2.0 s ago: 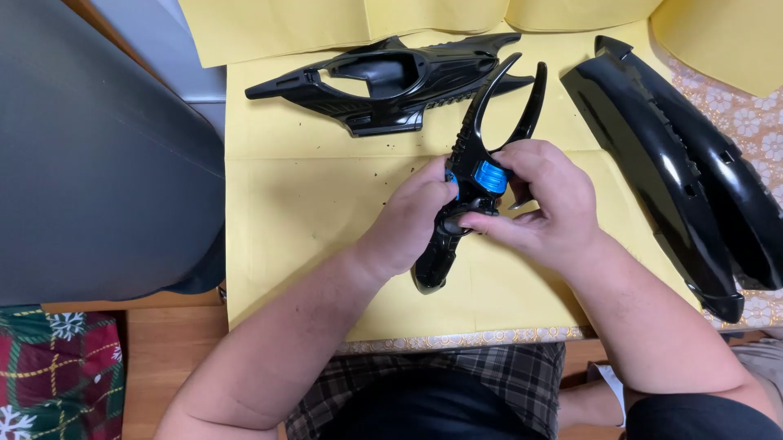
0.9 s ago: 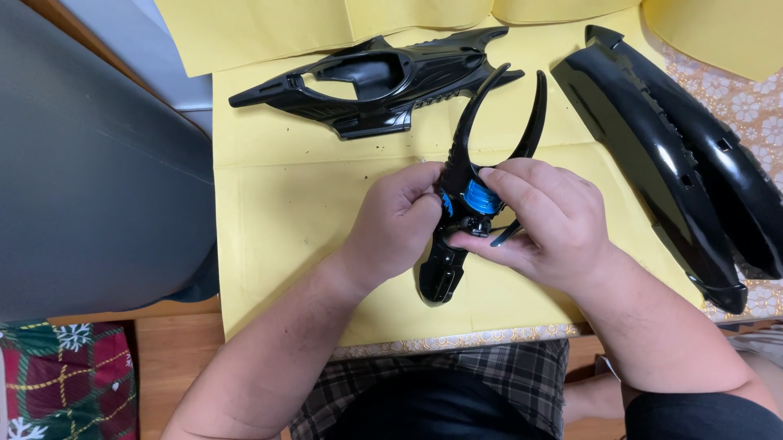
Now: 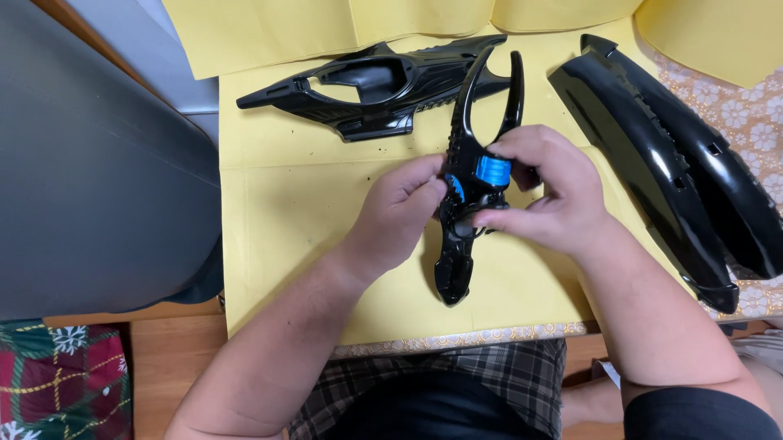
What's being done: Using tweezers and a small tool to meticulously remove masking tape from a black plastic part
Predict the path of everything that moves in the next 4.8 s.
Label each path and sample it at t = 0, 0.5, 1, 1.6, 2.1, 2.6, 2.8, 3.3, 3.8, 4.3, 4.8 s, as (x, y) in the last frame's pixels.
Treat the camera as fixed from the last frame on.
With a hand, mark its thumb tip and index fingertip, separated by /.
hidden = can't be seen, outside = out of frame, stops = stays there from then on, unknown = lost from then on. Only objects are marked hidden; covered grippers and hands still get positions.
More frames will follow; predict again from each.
black horned plastic part with blue tape: (471, 186) (428, 167) (402, 158) (434, 176) (442, 186) stops
thin black swab tool: hidden (512, 225) (502, 229) (471, 183) (458, 185) (457, 194) (460, 187) (467, 185) (467, 183) (461, 190) (463, 191)
left hand: (441, 181)/(464, 181) (404, 150)/(444, 171) (375, 124)/(420, 154) (440, 143)/(435, 157) (453, 147)/(440, 165) (454, 146)/(438, 167) stops
right hand: (470, 217)/(491, 147) (519, 139)/(515, 139) (503, 237)/(518, 231) (481, 184)/(478, 183) (469, 184)/(463, 187) (465, 194)/(466, 197) (469, 188)/(470, 190) (478, 186)/(477, 191) (472, 188)/(475, 186) (468, 190)/(468, 197) (472, 190)/(471, 197)

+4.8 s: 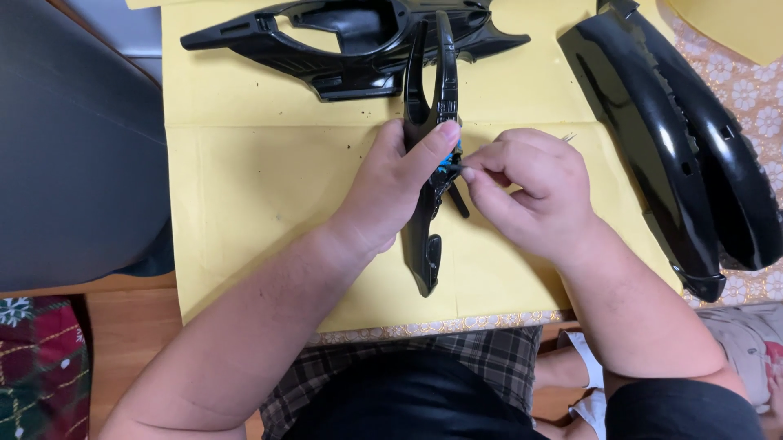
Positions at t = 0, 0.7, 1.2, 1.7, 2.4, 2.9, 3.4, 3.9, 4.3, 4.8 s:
thin black swab tool: (464, 169) (468, 165) (487, 148) (469, 169) (460, 170) (458, 179) (472, 171) (458, 174) (468, 164) (469, 161)
left hand: (455, 120)/(430, 141) (454, 120)/(430, 141) (449, 116)/(432, 137) (454, 125)/(443, 129) (453, 123)/(436, 138) stops
right hand: (470, 166)/(470, 175) (474, 166)/(474, 172) (489, 148)/(488, 153) (473, 170)/(472, 171) (462, 171)/(461, 173) (464, 177)/(463, 184) (475, 166)/(473, 172) (463, 174)/(461, 173) (475, 168)/(475, 169) (472, 162)/(475, 162)

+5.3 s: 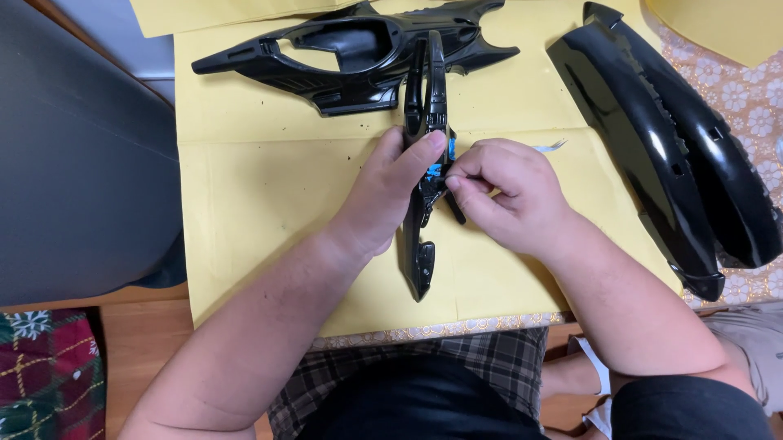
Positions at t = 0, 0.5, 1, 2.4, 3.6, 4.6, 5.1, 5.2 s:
thin black swab tool: (449, 178) (452, 180) (457, 179) (452, 177) (451, 184) (451, 188) (452, 189) (492, 146)
left hand: (444, 131)/(430, 148) (450, 135)/(434, 149) (453, 135)/(438, 148) (436, 142)/(459, 171) (443, 141)/(461, 167) (442, 141)/(458, 171) (441, 142)/(461, 168) (431, 141)/(457, 169)
right hand: (453, 176)/(453, 185) (456, 176)/(459, 188) (456, 177)/(460, 186) (456, 178)/(451, 177) (452, 182)/(448, 185) (451, 184)/(451, 188) (457, 187)/(453, 189) (499, 144)/(495, 141)

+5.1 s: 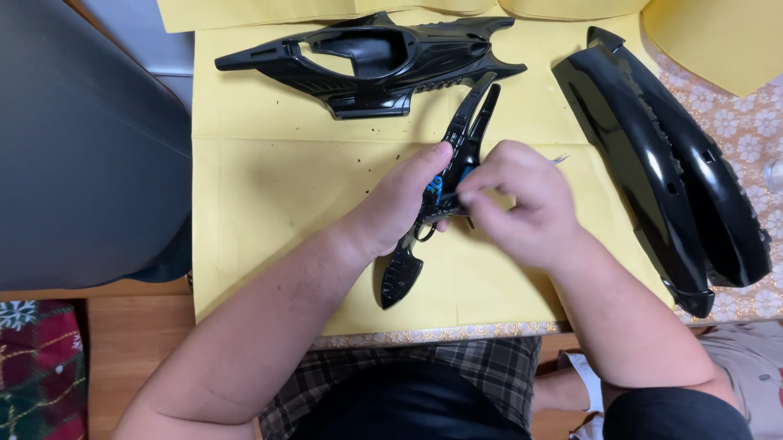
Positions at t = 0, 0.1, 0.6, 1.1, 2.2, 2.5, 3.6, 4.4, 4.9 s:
black horned plastic part with blue tape: (444, 189) (443, 183) (389, 155) (380, 160) (449, 122) (401, 119) (396, 110) (412, 126) (426, 156)
thin black swab tool: (459, 196) (500, 156) (488, 203) (504, 186) stops
silver curved-tip tweezers: hidden hidden hidden (525, 162) (525, 162) (525, 162) (513, 154) (520, 120) (600, 141)
left hand: (452, 149)/(469, 175) (443, 147)/(466, 176) (336, 83)/(430, 79) (310, 95)/(395, 64) (408, 118)/(421, 109) (424, 144)/(388, 70) (382, 98)/(410, 93) (409, 121)/(414, 112) (456, 174)/(425, 92)
right hand: (465, 193)/(462, 194) (508, 153)/(504, 150) (486, 205)/(482, 198) (412, 232)/(410, 167) (438, 201)/(440, 174) (422, 204)/(431, 125) (531, 165)/(518, 160) (538, 136)/(517, 114) (561, 129)/(535, 144)

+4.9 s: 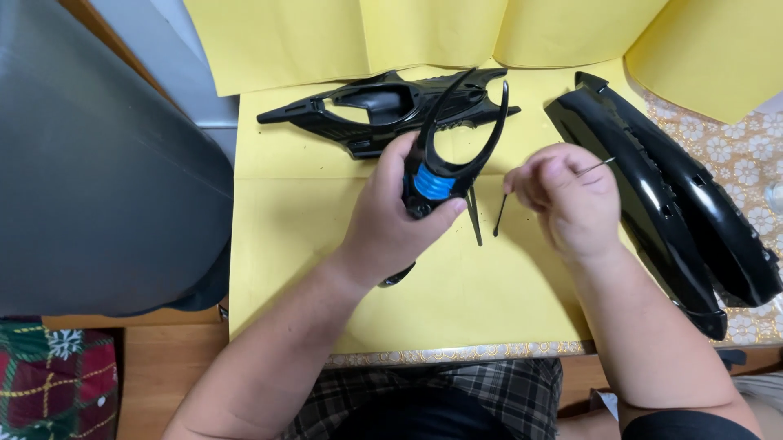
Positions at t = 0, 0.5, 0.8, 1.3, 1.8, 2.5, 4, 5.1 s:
black horned plastic part with blue tape: (431, 189) (467, 210) (479, 218) (460, 224) (382, 153) (469, 148) (415, 173) (411, 173)
silver curved-tip tweezers: (584, 171) (548, 168) (579, 161) (530, 155) (495, 193) (637, 121) (495, 183) (481, 183)
left hand: (457, 203)/(428, 137) (485, 206)/(478, 144) (426, 187)/(455, 199) (455, 190)/(478, 161) (340, 154)/(339, 102) (286, 138)/(416, 108) (406, 168)/(426, 131) (394, 153)/(409, 134)
right hand: (548, 162)/(528, 176) (510, 166)/(499, 165) (536, 164)/(514, 167) (504, 155)/(488, 155) (461, 217)/(455, 169) (586, 114)/(580, 105) (500, 189)/(486, 170) (485, 197)/(481, 174)

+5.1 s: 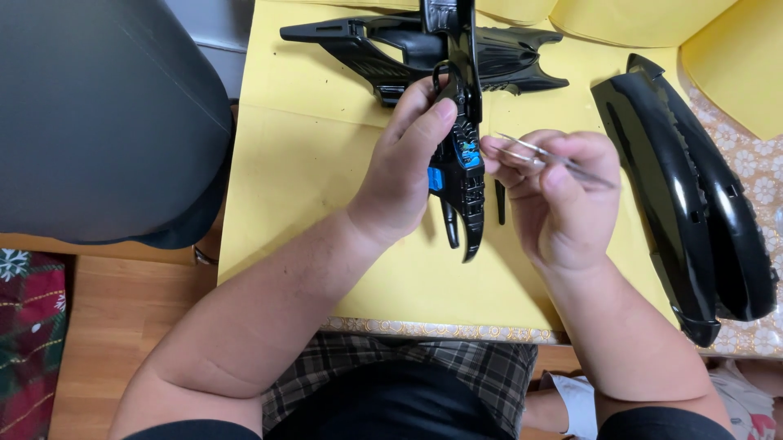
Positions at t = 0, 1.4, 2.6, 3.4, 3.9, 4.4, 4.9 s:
silver curved-tip tweezers: (553, 159) (532, 227) (529, 230) (534, 229) (534, 226) (538, 228) (580, 220)
left hand: (448, 106)/(464, 88) (459, 141)/(441, 96) (459, 141)/(452, 110) (456, 138)/(452, 105) (460, 139)/(458, 105) (459, 137)/(457, 104) (466, 138)/(458, 105)
right hand: (549, 176)/(552, 149) (510, 214)/(525, 198) (511, 216)/(516, 198) (514, 217)/(519, 202) (513, 211)/(516, 197) (516, 213)/(519, 199) (562, 214)/(569, 186)

